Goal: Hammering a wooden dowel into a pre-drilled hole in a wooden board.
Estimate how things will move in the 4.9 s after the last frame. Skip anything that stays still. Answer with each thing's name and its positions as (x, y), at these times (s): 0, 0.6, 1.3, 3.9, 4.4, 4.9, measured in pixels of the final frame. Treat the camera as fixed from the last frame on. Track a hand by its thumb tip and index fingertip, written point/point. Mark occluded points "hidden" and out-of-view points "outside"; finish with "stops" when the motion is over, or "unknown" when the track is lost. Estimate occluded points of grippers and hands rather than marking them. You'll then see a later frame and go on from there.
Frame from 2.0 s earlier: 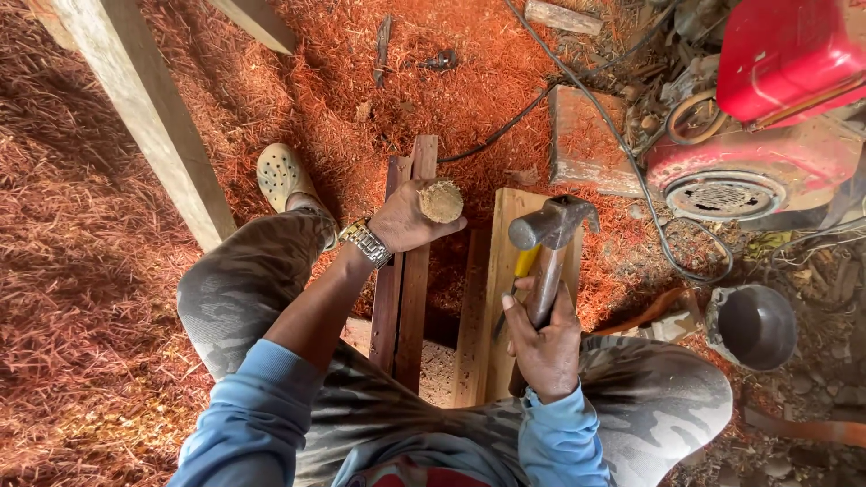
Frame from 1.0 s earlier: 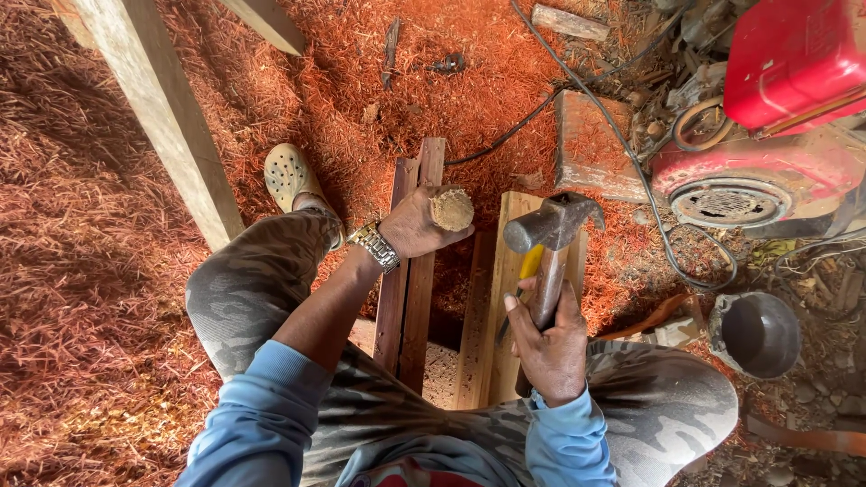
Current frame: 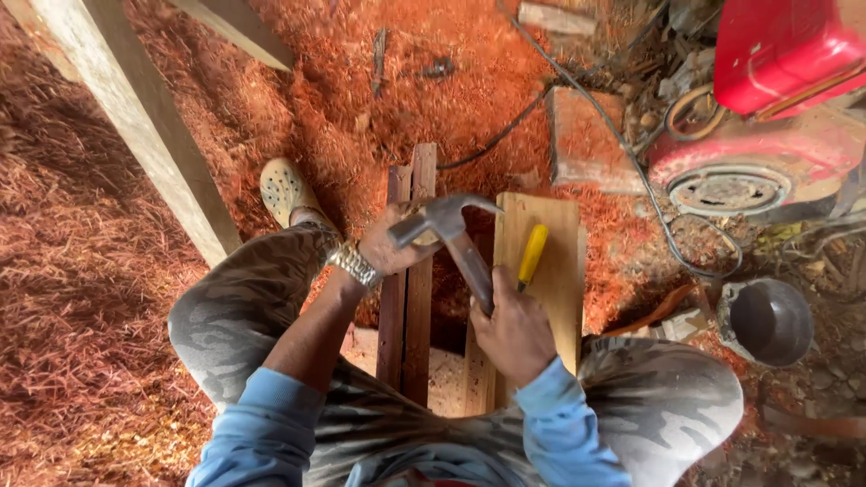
claw hammer: (464, 253) (452, 239) (473, 241) (504, 276) (498, 307) (498, 306)
round wooden dowel: (424, 235) (413, 223) (415, 208) (432, 292) (415, 223) (434, 205)
left hand: (437, 228)/(444, 220) (433, 235)/(428, 226) (421, 214)/(432, 211) (439, 296)/(444, 262) (444, 236)/(432, 218) (468, 224)/(458, 212)
right hand: (477, 294)/(496, 273) (467, 286)/(484, 264) (458, 278)/(478, 265) (479, 316)/(494, 305) (468, 340)/(483, 320) (469, 338)/(484, 319)

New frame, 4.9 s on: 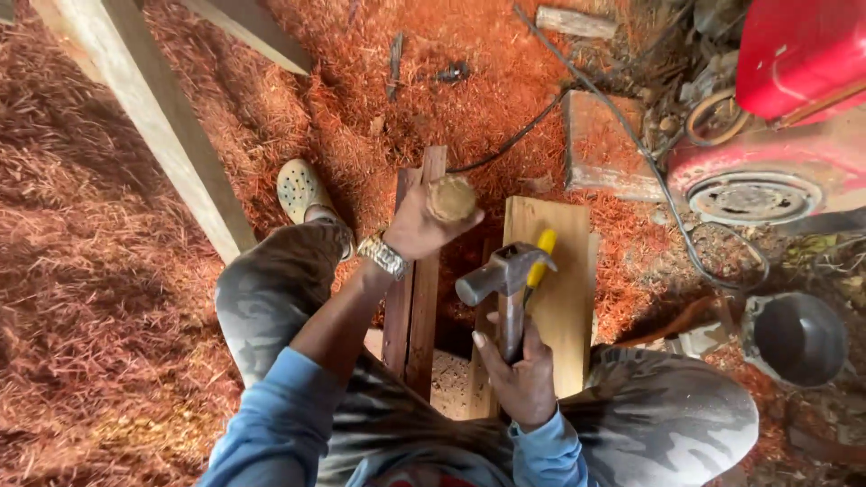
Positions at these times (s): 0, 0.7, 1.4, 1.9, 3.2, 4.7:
claw hammer: (511, 302) (539, 292) (515, 253) (470, 255) (460, 253) (469, 244)
round wooden dowel: (452, 200) (445, 208) (445, 215) (436, 234) (418, 242) (430, 233)
left hand: (485, 220)/(475, 207) (468, 227)/(460, 214) (464, 234)/(461, 217) (454, 237)/(457, 232) (394, 211)/(419, 210) (418, 205)/(440, 214)
right hand: (481, 333)/(497, 314) (497, 326)/(512, 310) (488, 289)/(509, 276) (476, 296)/(498, 287) (470, 302)/(489, 275) (492, 291)/(510, 275)

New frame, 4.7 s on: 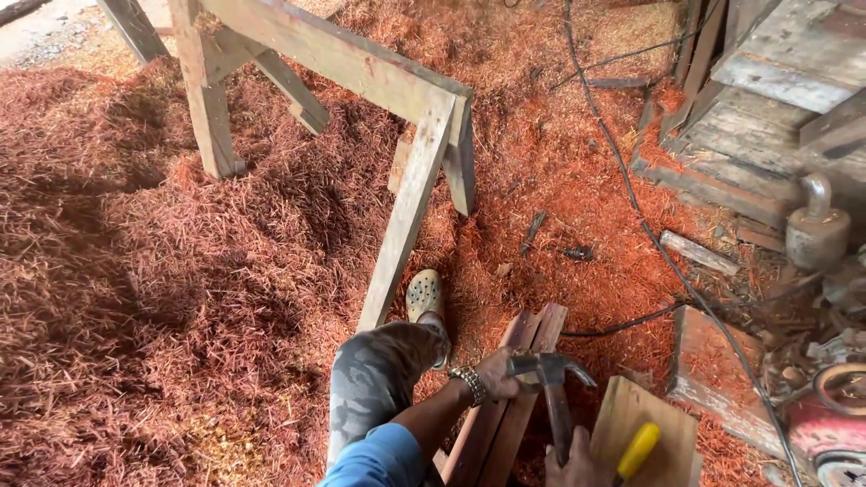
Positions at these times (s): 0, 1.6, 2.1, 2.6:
round wooden dowel: (525, 375) (537, 343) (532, 351) (519, 448)
left hand: (522, 345)/(539, 361) (550, 361)/(538, 342) (538, 377)/(534, 350) (533, 450)/(535, 424)

